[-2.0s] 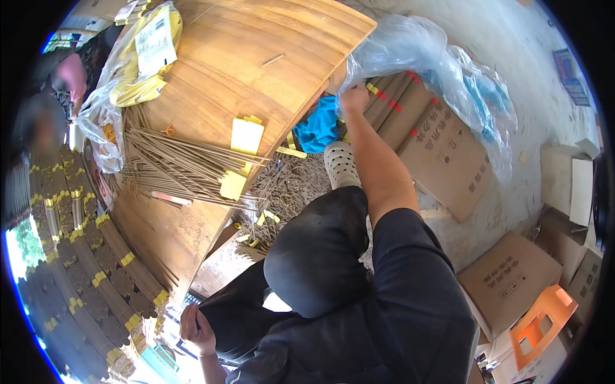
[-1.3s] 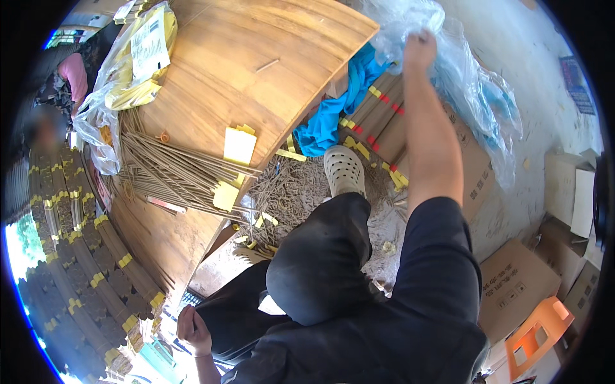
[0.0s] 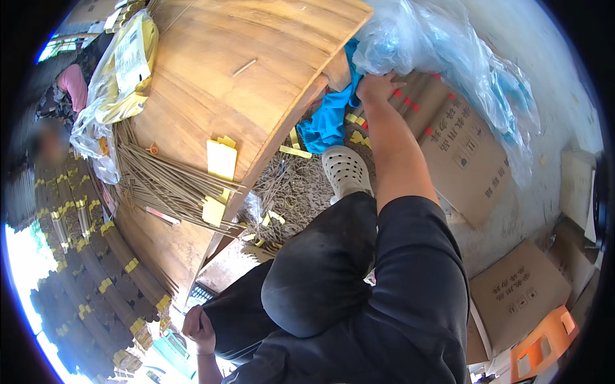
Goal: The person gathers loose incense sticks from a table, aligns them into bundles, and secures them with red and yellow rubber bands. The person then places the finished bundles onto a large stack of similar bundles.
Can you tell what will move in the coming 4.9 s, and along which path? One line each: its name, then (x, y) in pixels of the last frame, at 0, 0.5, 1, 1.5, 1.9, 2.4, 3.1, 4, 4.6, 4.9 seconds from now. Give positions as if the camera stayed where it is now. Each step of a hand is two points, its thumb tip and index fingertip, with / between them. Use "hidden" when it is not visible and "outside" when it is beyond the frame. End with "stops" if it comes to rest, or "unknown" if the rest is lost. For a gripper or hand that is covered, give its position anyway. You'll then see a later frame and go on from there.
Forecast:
blue cloth: (332, 113) (357, 109) (349, 118) stops
bunch of red- and yellow-banded incense bundles: (408, 101) (437, 123) (422, 129) (393, 115) (379, 124) (383, 127) hidden (100, 344) (96, 341) (96, 338)
left hand: (200, 312)/(200, 308) (206, 310)/(206, 307) (365, 162)/(362, 150) (403, 136)/(387, 127) (387, 137)/(371, 144) (404, 137)/(398, 146) (295, 343)/(218, 234) (121, 295)/(99, 258) (115, 304)/(88, 256) (117, 285)/(96, 252)
right hand: (365, 75)/(373, 58) (406, 102)/(413, 90) (445, 130)/(452, 135) (428, 121)/(434, 121) (403, 130)/(408, 127) (412, 132)/(406, 132) (349, 322)/(298, 179) (113, 324)/(74, 273) (94, 312)/(64, 281) (91, 297)/(72, 276)

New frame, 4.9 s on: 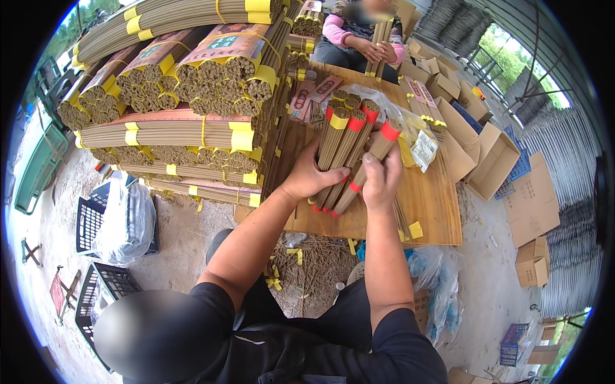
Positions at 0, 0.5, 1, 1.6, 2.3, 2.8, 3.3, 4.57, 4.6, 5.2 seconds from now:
bunch of red- and yellow-banded incense bundles: (348, 152) (354, 153) (356, 155) (364, 156) (366, 157) (368, 161) (364, 162) (365, 158) (363, 158) (369, 160)
left hand: (347, 174)/(338, 134) (352, 178)/(343, 136) (356, 177)/(348, 138) (366, 194)/(353, 140) (364, 197)/(349, 138) (360, 194)/(350, 147) (353, 196)/(348, 151) (350, 183)/(344, 140) (350, 180)/(344, 139) (351, 177)/(345, 150)
right hand: (370, 156)/(375, 130) (375, 149)/(378, 123) (378, 161)/(384, 131) (403, 156)/(388, 135) (411, 147)/(387, 130) (409, 148)/(400, 136) (376, 162)/(392, 133) (365, 161)/(396, 136) (362, 162)/(396, 133) (368, 163)/(382, 133)

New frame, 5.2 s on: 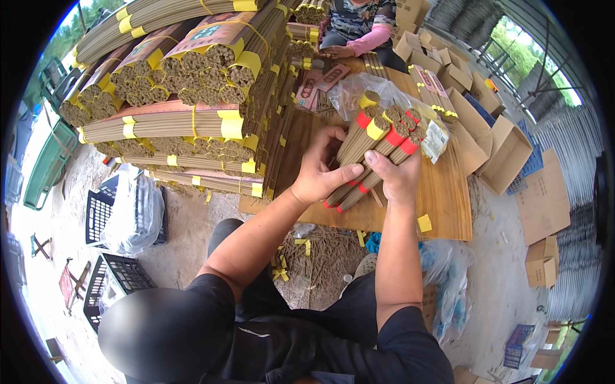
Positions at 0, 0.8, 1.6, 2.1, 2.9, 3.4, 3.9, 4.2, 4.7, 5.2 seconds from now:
bunch of red- and yellow-banded incense bundles: (373, 149) (370, 149) (370, 147) (371, 146) (367, 149) (368, 148) (366, 147) (358, 143) (346, 138) (361, 144)
red-banded incense bundle: hidden hidden hidden hidden hidden hidden (383, 163) (381, 168) (415, 164) (428, 190)
left hand: (355, 166)/(349, 139) (344, 143)/(350, 135) (349, 164)/(346, 124) (352, 163)/(347, 126) (363, 178)/(352, 128) (365, 180)/(353, 129) (365, 190)/(361, 137) (360, 184)/(358, 141) (353, 177)/(353, 153) (362, 184)/(359, 141)
right hand: (370, 152)/(386, 121) (366, 156)/(377, 124) (362, 157)/(375, 120) (368, 158)/(376, 122) (386, 157)/(388, 121) (388, 152)/(391, 121) (382, 151)/(386, 125) (386, 150)/(395, 133) (401, 155)/(414, 149) (417, 167)/(431, 154)

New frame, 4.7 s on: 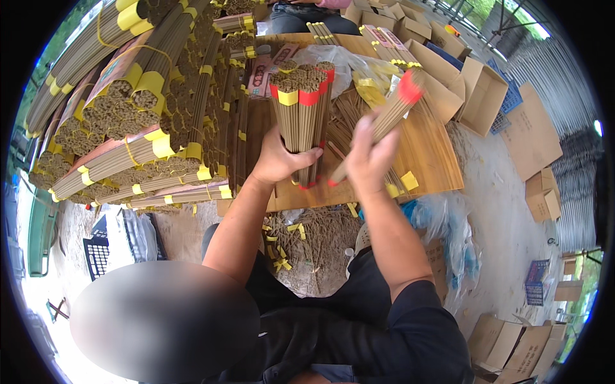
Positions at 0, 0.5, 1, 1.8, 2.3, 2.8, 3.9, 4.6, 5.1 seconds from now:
bunch of red- and yellow-banded incense bundles: (303, 115) (320, 117) (318, 114) (317, 115) (317, 116) (307, 118) (317, 126) (327, 129) (338, 127)
red-banded incense bundle: (381, 123) (407, 147) stops
red-banded incense bundle: hidden hidden hidden hidden (345, 105) (416, 113) (409, 130) stops
red-banded incense bundle: hidden hidden hidden hidden hidden hidden (221, 135) (207, 144) (107, 147)
left hand: (320, 152)/(314, 128) (330, 157)/(318, 114) (330, 161)/(314, 110) (326, 154)/(306, 104) (330, 158)/(316, 113) (322, 153)/(313, 121) (340, 152)/(324, 102) (340, 153)/(317, 98) (335, 156)/(308, 91)
right hand: (363, 118)/(377, 108) (390, 126)/(402, 110) (288, 134)/(324, 81) (361, 90)/(338, 70) (338, 93)/(346, 69) (387, 82)/(392, 60) (320, 108)/(324, 85) (307, 98)/(306, 83) (286, 44)/(303, 11)

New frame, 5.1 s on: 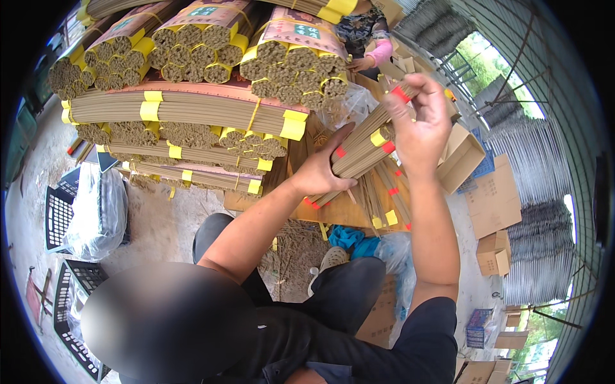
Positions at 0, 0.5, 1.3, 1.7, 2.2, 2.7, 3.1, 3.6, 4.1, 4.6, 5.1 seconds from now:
bunch of red- and yellow-banded incense bundles: (363, 161) (360, 154) (346, 152) (363, 160) (357, 151) stops
red-banded incense bundle: (371, 125) (449, 62) (406, 181) stops
left hand: (353, 184)/(348, 124) (351, 186)/(348, 129) (346, 182)/(344, 142) (350, 196)/(350, 162) (345, 169)/(341, 158) (345, 162)/(347, 158) (353, 174)/(347, 144) (351, 177)/(346, 143) (352, 168)/(347, 143) (353, 173)/(348, 144) (353, 182)/(348, 147)
right hand: (384, 96)/(403, 78) (555, 71)/(549, 71) (418, 170)/(429, 166) (354, 168)/(360, 142) (356, 154)/(372, 132) (359, 156)/(376, 133) (363, 156)/(379, 131) (366, 159)/(376, 134) (371, 147)/(383, 133) (378, 149)/(391, 137) (390, 152)/(391, 137)

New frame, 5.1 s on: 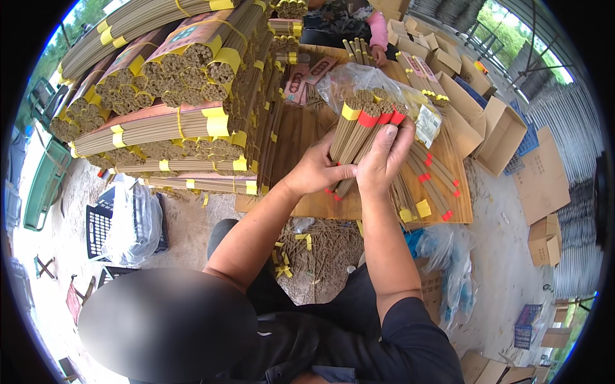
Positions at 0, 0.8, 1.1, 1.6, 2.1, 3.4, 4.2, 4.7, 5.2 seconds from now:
left hand: (360, 171)/(354, 133) (356, 166)/(357, 144) (361, 176)/(360, 148) (361, 191)/(366, 153) (366, 185)/(363, 153) (368, 182)/(362, 136) (362, 174)/(361, 151) (361, 172)/(358, 146) (353, 180)/(353, 158)
right hand: (387, 128)/(391, 111) (368, 129)/(390, 105) (360, 137)/(373, 101) (351, 170)/(386, 103) (402, 141)/(383, 111) (421, 137)/(376, 100) (390, 121)/(385, 105) (372, 129)/(375, 107) (333, 143)/(368, 105)

